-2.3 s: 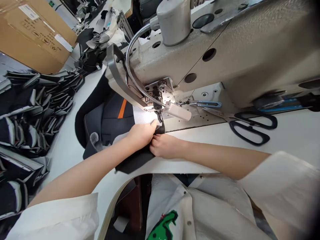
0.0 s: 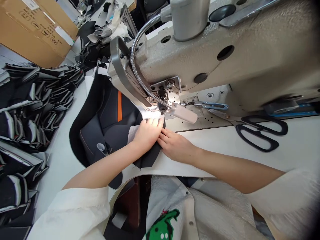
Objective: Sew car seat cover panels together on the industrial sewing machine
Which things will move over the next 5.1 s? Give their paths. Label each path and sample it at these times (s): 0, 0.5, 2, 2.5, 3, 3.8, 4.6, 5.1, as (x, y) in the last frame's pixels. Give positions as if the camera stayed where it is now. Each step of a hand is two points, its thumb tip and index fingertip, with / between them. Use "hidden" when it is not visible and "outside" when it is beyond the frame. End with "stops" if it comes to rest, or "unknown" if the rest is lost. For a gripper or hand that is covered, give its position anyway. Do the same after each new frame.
black and gray car seat cover with orange stripe: (116, 130) (113, 132) (113, 137) (114, 136) (115, 130) (116, 121) (114, 112) (113, 112)
left hand: (157, 128)/(161, 119) (147, 149)/(144, 133) (152, 142)/(164, 135) (153, 147)/(162, 141) (152, 134)/(162, 126) (156, 130)/(160, 130) (157, 111)/(161, 108) (156, 110)/(157, 113)
right hand: (161, 145)/(156, 137) (156, 152)/(152, 146) (150, 170)/(142, 161) (151, 168)/(145, 159) (157, 164)/(152, 153) (167, 139)/(163, 136) (168, 135)/(163, 131) (167, 134)/(163, 131)

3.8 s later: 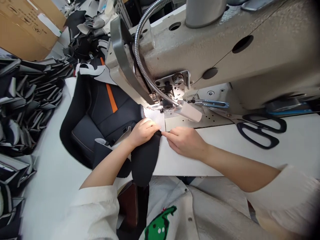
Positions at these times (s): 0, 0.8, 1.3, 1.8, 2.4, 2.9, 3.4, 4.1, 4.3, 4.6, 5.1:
black and gray car seat cover with orange stripe: (113, 121) (110, 111) (109, 111) (110, 112) (93, 141) (90, 146) (114, 178) (116, 169) (117, 167) (120, 165) (122, 161)
left hand: (156, 129)/(160, 130) (156, 110)/(161, 107) (155, 108)/(156, 111) (144, 100)/(142, 91) (111, 144)/(113, 138) (123, 120)/(120, 126) (147, 150)/(154, 147) (146, 131)/(154, 121) (148, 127)/(156, 118) (154, 122)/(162, 116) (155, 121)/(162, 117)
right hand: (168, 139)/(164, 136) (169, 135)/(164, 131) (168, 134)/(164, 130) (168, 134)/(162, 133) (171, 137)/(165, 137) (168, 135)/(162, 133) (158, 130)/(153, 129) (160, 135)/(156, 132) (162, 130)/(159, 130) (168, 128)/(163, 126) (170, 127)/(162, 123)

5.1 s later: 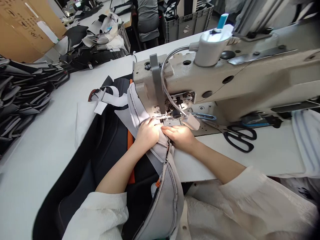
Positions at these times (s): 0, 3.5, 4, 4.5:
black and gray car seat cover with orange stripe: (123, 170) hidden (134, 167) (132, 156)

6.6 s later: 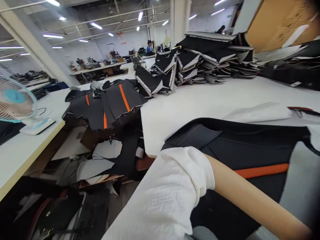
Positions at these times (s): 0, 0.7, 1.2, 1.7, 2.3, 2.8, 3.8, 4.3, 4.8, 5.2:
black and gray car seat cover with orange stripe: hidden hidden (246, 183) (256, 194) (269, 199) (253, 191) (243, 178) (244, 180) (246, 177) (243, 182)

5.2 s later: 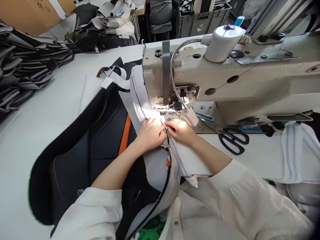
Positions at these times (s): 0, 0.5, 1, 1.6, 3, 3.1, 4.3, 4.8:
black and gray car seat cover with orange stripe: (115, 159) (115, 140) (113, 132) (115, 128) (115, 128) (115, 126) (113, 121) (113, 113)
white fabric strip with blue stripes: (183, 163) (179, 160) (178, 163) hidden (176, 160) (172, 159) (169, 159) (171, 164)
left hand: (162, 131)/(161, 133) (160, 122)/(158, 127) (150, 127)/(153, 120) (155, 136)/(158, 135) (163, 134)/(161, 126) (162, 130)/(161, 124) (163, 127)/(161, 124) (160, 125)/(159, 125)
right hand: (168, 127)/(164, 124) (167, 123)/(163, 119) (157, 147)/(147, 145) unknown

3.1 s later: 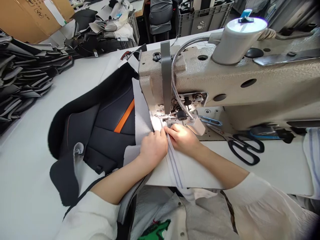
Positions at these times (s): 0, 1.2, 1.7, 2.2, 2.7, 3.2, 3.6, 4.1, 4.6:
black and gray car seat cover with orange stripe: (113, 135) (111, 129) (111, 120) (102, 139) (109, 133) (112, 131) (112, 131) (112, 124) (110, 122)
white fabric strip with blue stripes: (176, 170) (172, 171) (175, 176) (178, 181) (181, 187) (194, 184) (184, 187) (177, 172) (180, 172)
left hand: (164, 138)/(163, 130) (164, 135)/(163, 131) (162, 133)/(161, 132) (148, 158)/(155, 138) (148, 162)/(149, 162) (160, 157)/(166, 140) (161, 157)/(163, 139) (160, 144)/(162, 129) (167, 141)/(166, 125)
right hand: (169, 134)/(164, 128) (168, 163)/(175, 162) unknown

